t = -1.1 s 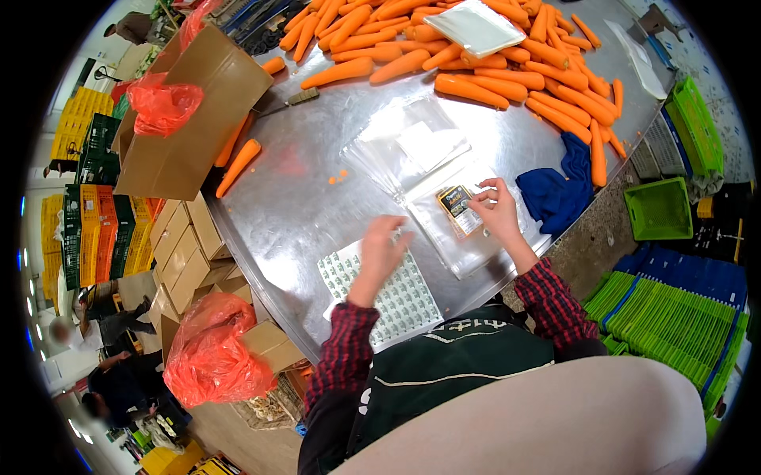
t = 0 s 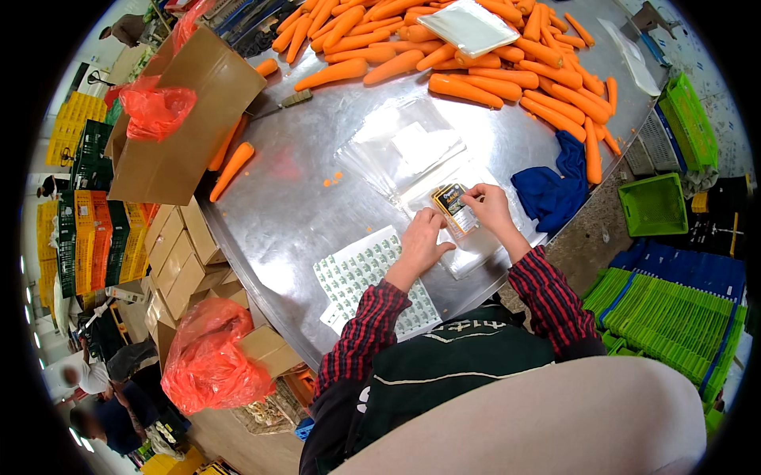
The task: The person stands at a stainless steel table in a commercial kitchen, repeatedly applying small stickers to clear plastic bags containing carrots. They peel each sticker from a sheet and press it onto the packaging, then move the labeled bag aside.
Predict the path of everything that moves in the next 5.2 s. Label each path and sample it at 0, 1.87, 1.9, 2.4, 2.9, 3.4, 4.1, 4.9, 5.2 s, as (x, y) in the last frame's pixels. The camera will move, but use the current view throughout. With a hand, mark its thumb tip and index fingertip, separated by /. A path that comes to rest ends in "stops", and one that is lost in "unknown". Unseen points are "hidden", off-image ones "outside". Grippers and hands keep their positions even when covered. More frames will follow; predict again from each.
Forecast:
sheet of small green stickers: (371, 280) (371, 280) (371, 280) (371, 280) (358, 294) (368, 311) (410, 292) stops
clear labeled plastic bag: hidden (457, 218) (457, 218) (429, 180) hidden hidden hidden hidden hidden
left hand: (452, 243)/(446, 227) (447, 243)/(442, 226) (446, 243)/(441, 227) (406, 194)/(411, 198) (321, 267)/(316, 257) (331, 274)/(338, 279) (398, 225)/(390, 210) (454, 227)/(446, 215) (445, 221)/(437, 220)
right hand: (463, 199)/(467, 198) (458, 190)/(457, 179) (457, 192)/(457, 179) (494, 136)/(493, 137) (373, 252)/(373, 242) (342, 268)/(340, 260) (514, 187)/(509, 190) (463, 195)/(466, 197) (512, 166)/(510, 172)

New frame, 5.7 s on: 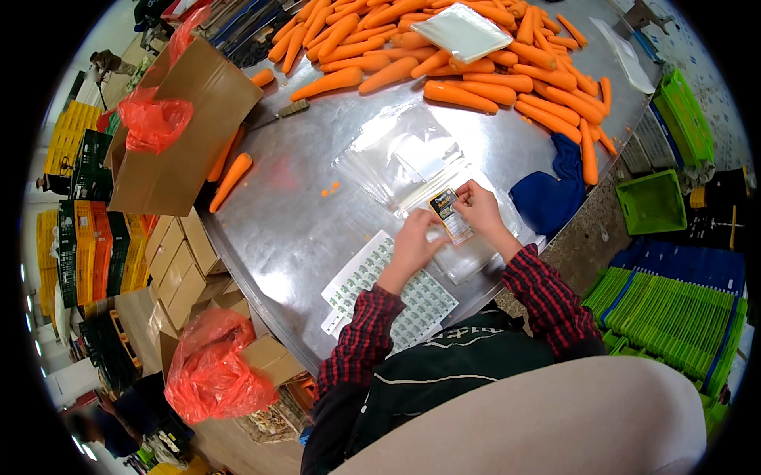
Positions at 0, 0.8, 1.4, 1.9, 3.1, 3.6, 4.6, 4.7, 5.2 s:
sheet of small green stickers: (410, 299) (410, 299) (410, 299) (390, 292) (381, 301) (365, 285) stops
left hand: (440, 229)/(436, 221) (434, 226)/(423, 221) (436, 230)/(431, 229) (351, 256)/(340, 245) (366, 266)/(363, 267) (451, 239)/(445, 229) (452, 247)/(446, 242) (449, 242)/(443, 240) (436, 229)/(432, 223)
right hand: (454, 204)/(459, 195) (460, 184)/(454, 182) (506, 176)/(512, 169) (549, 195)/(560, 184) (406, 266)/(405, 261) (462, 204)/(470, 202) (480, 202)/(484, 199) (508, 177)/(511, 181) (458, 206)/(458, 194)

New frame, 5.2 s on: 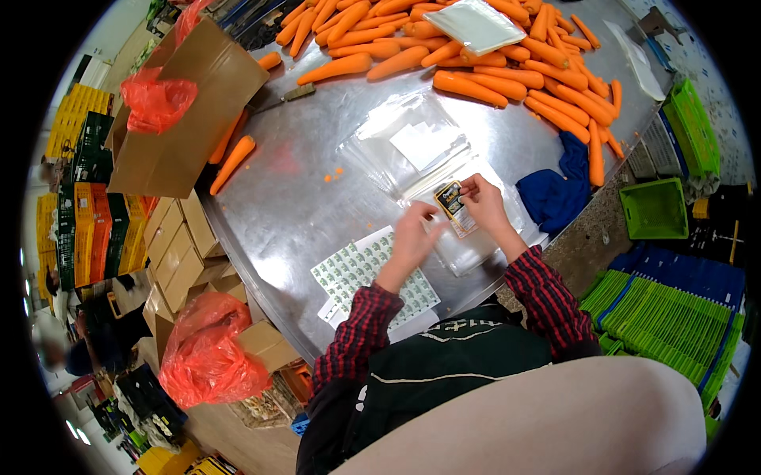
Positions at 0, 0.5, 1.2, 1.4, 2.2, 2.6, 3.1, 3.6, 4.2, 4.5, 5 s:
sheet of small green stickers: (364, 273) (364, 273) (364, 273) (364, 273) (373, 289) (384, 300) (395, 279) (379, 261) stops
clear labeled plastic bag: (459, 215) (424, 163) hidden hidden hidden hidden hidden hidden hidden hidden hidden
clear labeled plastic bag: hidden hidden hidden hidden hidden hidden hidden hidden hidden (457, 215) (430, 165)
left hand: (439, 221)/(436, 214) (405, 193)/(405, 197) (449, 232)/(442, 230) (437, 211)/(433, 212) (335, 269)/(336, 269) (353, 261)/(355, 264) (335, 258)/(333, 257) (454, 228)/(450, 219) (436, 209)/(432, 211) (435, 214)/(429, 206) (412, 198)/(411, 201)
right hand: (462, 199)/(463, 187) (502, 161)/(495, 159) (462, 188)/(460, 178) (507, 146)/(511, 143) (392, 254)/(390, 238) (377, 262)/(373, 251) (421, 226)/(420, 223) (473, 192)/(479, 195) (551, 172)/(541, 181) (466, 204)/(472, 198) (515, 170)/(516, 169)

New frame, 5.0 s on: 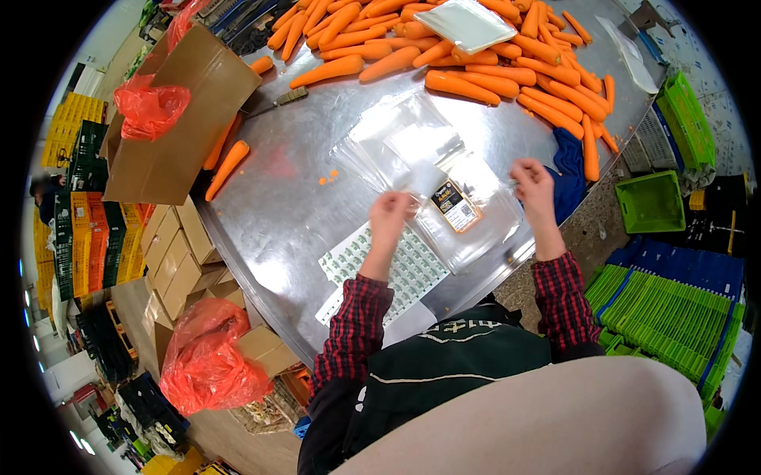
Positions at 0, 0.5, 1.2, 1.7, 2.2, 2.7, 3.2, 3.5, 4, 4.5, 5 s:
sheet of small green stickers: (396, 267) (396, 267) (396, 267) (396, 267) (396, 267) (364, 286) (372, 303) (370, 261) stops
clear labeled plastic bag: hidden hidden (458, 211) (456, 210) (402, 149) hidden hidden hidden hidden hidden hidden
left hand: (408, 198)/(408, 200) (447, 233)/(441, 227) (451, 239)/(444, 221) (447, 229)/(441, 228) (343, 202)/(335, 192) (332, 267)/(329, 261) (328, 267)/(335, 271) (300, 271)/(293, 265) (451, 228)/(446, 221) (418, 198)/(412, 198) (448, 221)/(443, 221)
right hand: (511, 168)/(512, 167) (474, 192)/(476, 180) (462, 173)/(455, 169) (459, 187)/(456, 175) (412, 181)/(412, 170) (373, 248)/(371, 238) (346, 268)/(344, 265) (431, 205)/(432, 196) (471, 191)/(478, 182) (470, 197)/(476, 199) (493, 183)/(497, 179)

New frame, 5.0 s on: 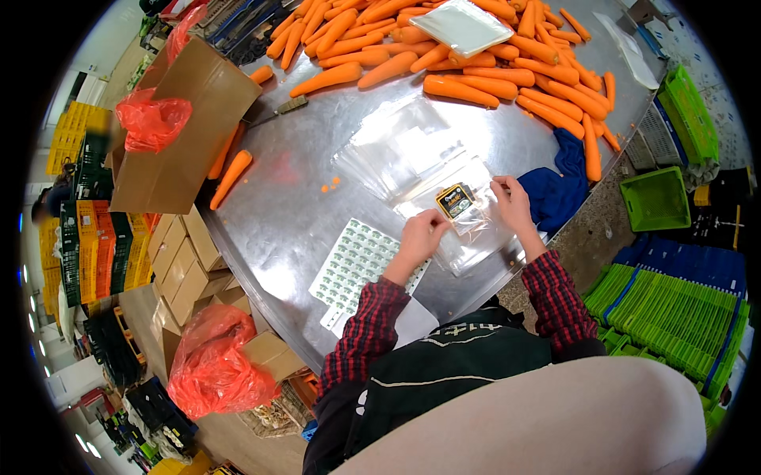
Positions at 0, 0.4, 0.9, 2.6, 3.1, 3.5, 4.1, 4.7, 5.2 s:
sheet of small green stickers: (361, 268) (372, 274) (366, 296) (352, 302) stops
clear labeled plastic bag: (465, 213) (407, 146) hidden hidden hidden hidden hidden hidden hidden
clear labeled plastic bag: hidden (455, 218) (455, 218) (441, 198) hidden hidden hidden hidden hidden
clear labeled plastic bag: hidden hidden hidden hidden hidden hidden (457, 218) (459, 217) (398, 160)
left hand: (447, 225)/(442, 226) (338, 234)/(324, 228) (354, 269)/(347, 268) (421, 213)/(418, 212) (449, 232)/(445, 228) (439, 224)/(431, 219) (420, 215)/(409, 207) (443, 240)/(436, 236) (350, 215)/(348, 208)
right hand: (491, 185)/(495, 182) (545, 196)/(555, 191) (390, 254)/(392, 241) (527, 167)/(521, 177) (501, 174)/(507, 175) (462, 201)/(463, 189) (473, 176)/(465, 173) (472, 184)/(475, 174) (419, 217)/(419, 208)

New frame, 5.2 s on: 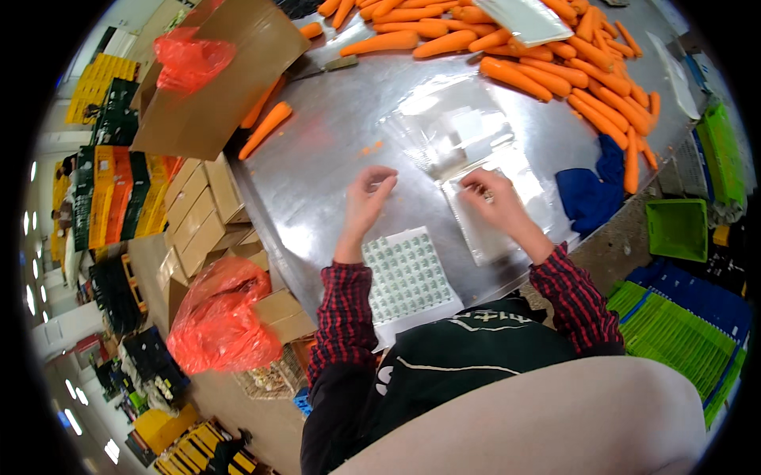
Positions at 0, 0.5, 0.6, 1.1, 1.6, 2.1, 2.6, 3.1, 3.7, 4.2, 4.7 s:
sheet of small green stickers: (404, 277) (394, 274) (393, 277) (404, 293) (427, 276) stops
clear labeled plastic bag: (493, 210) (493, 210) (493, 210) (493, 210) (493, 210) (490, 165) hidden hidden hidden hidden hidden
clear labeled plastic bag: hidden hidden hidden hidden hidden hidden hidden hidden (501, 200) (500, 189) (452, 128)
left hand: (392, 180)/(391, 173) (357, 254)/(357, 256) (362, 255)/(362, 257) (368, 241)/(370, 251) (467, 219)/(464, 206) (455, 176)/(453, 182) (486, 221)/(480, 214) (484, 225)/(483, 212) (484, 210)/(478, 199) (473, 198)/(468, 200) (382, 160)/(380, 156)
right hand: (464, 194)/(465, 186) (417, 244)/(419, 234) (409, 245)/(407, 232) (400, 257)/(399, 252) (502, 186)/(507, 188) (570, 158)/(562, 168) (546, 162)/(552, 161) (498, 188)/(499, 173) (511, 158)/(504, 155) (535, 147)/(540, 140) (473, 175)/(472, 166)

